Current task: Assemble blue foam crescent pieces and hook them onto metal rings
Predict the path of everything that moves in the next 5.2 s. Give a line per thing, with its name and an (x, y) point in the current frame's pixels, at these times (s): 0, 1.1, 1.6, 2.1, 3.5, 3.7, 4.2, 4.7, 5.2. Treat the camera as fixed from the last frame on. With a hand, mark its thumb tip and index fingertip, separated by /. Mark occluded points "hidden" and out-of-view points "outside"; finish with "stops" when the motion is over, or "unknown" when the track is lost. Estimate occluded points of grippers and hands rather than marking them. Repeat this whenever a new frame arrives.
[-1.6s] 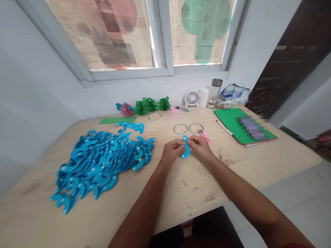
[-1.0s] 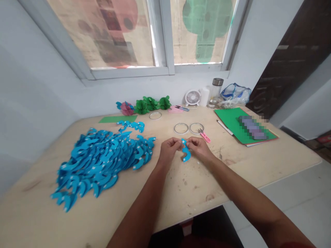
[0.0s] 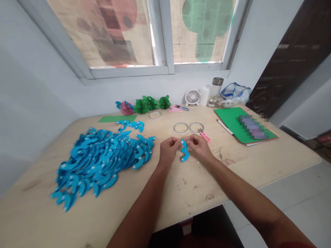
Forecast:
right hand: (187, 143)/(187, 143) (185, 146)/(187, 149) (186, 145)/(187, 148) (187, 145)/(187, 149) (186, 143)/(187, 148) (188, 141)/(189, 147) (188, 143)/(191, 149) (187, 141)/(188, 149) (185, 142)/(187, 147)

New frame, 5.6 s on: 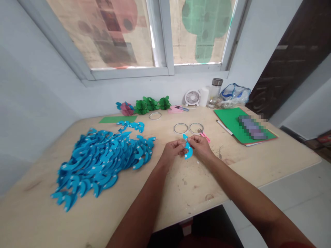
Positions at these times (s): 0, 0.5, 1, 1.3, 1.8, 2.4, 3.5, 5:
blue foam double-crescent piece: (188, 147) (182, 142) (180, 140) (181, 140) (186, 135) stops
left hand: (187, 144)/(186, 147) (181, 140)/(180, 144) (178, 139)/(178, 142) (179, 139)/(179, 142) (185, 144)/(184, 146) (183, 144)/(183, 146) (183, 144)/(186, 142) (182, 144)/(186, 143)
right hand: (187, 139)/(189, 144) (191, 138)/(190, 139) (190, 140)/(187, 136) (187, 140)/(184, 144) (188, 139)/(189, 142) (186, 142)/(187, 145) stops

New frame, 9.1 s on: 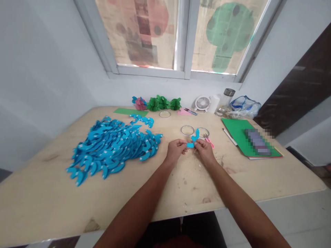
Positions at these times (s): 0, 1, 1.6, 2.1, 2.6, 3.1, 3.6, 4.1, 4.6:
blue foam double-crescent piece with white dots: hidden hidden (158, 138) (159, 136) (160, 134) (183, 143) (183, 150) (182, 149) (186, 149)
left hand: (186, 146)/(187, 145) (187, 147)/(188, 145) (182, 142)/(184, 142) (160, 137)/(158, 137) (154, 139)/(155, 132) (174, 145)/(178, 140) (178, 151)/(184, 148) (178, 150)/(182, 147) (181, 153)/(183, 152)

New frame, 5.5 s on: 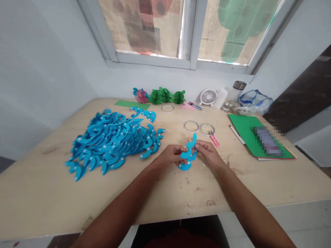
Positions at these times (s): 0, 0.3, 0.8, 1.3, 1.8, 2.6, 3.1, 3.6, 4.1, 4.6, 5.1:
blue foam double-crescent piece with white dots: (187, 162) (185, 161) (180, 148) (186, 153) (186, 154) (186, 154) (186, 154) (186, 153) (187, 153) stops
left hand: (189, 159)/(187, 156) (187, 156)/(186, 155) (178, 147)/(177, 146) (185, 151)/(184, 151) (185, 151)/(184, 152) (183, 152)/(184, 152) (184, 152)/(184, 153) (185, 151)/(183, 151) (186, 150)/(184, 147) (187, 152)/(189, 147) (187, 152)/(190, 144)
right hand: (195, 145)/(193, 152) (198, 142)/(196, 147) (195, 144)/(196, 151) (191, 150)/(192, 156) (191, 151)/(193, 157) (191, 151)/(193, 157) (191, 151)/(192, 157) (191, 150)/(192, 156) (193, 150)/(193, 153) (194, 148)/(192, 149) (195, 145)/(192, 150)

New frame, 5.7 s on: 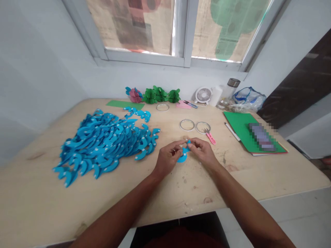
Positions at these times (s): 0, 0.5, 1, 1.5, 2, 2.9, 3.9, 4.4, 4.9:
blue foam double-crescent piece: (187, 149) (186, 149) (186, 149) (186, 149) (187, 151) (187, 151) (185, 147) (185, 145) (189, 141)
blue foam double-crescent piece with white dots: (184, 154) (184, 154) (184, 155) (184, 155) (185, 156) (185, 157) (184, 152) (184, 149) (188, 145)
left hand: (184, 151)/(187, 145) (183, 151)/(187, 143) (182, 151)/(187, 143) (182, 152)/(188, 146) (183, 153)/(187, 141) (184, 152)/(186, 143) (182, 150)/(182, 142) (181, 147)/(181, 140) (184, 152)/(185, 146)
right hand: (188, 145)/(187, 147) (189, 144)/(185, 146) (189, 145)/(186, 151) (189, 144)/(187, 152) (190, 144)/(186, 147) (189, 145)/(187, 147) (185, 147)/(191, 153) (186, 148)/(193, 154) (189, 144)/(194, 150)

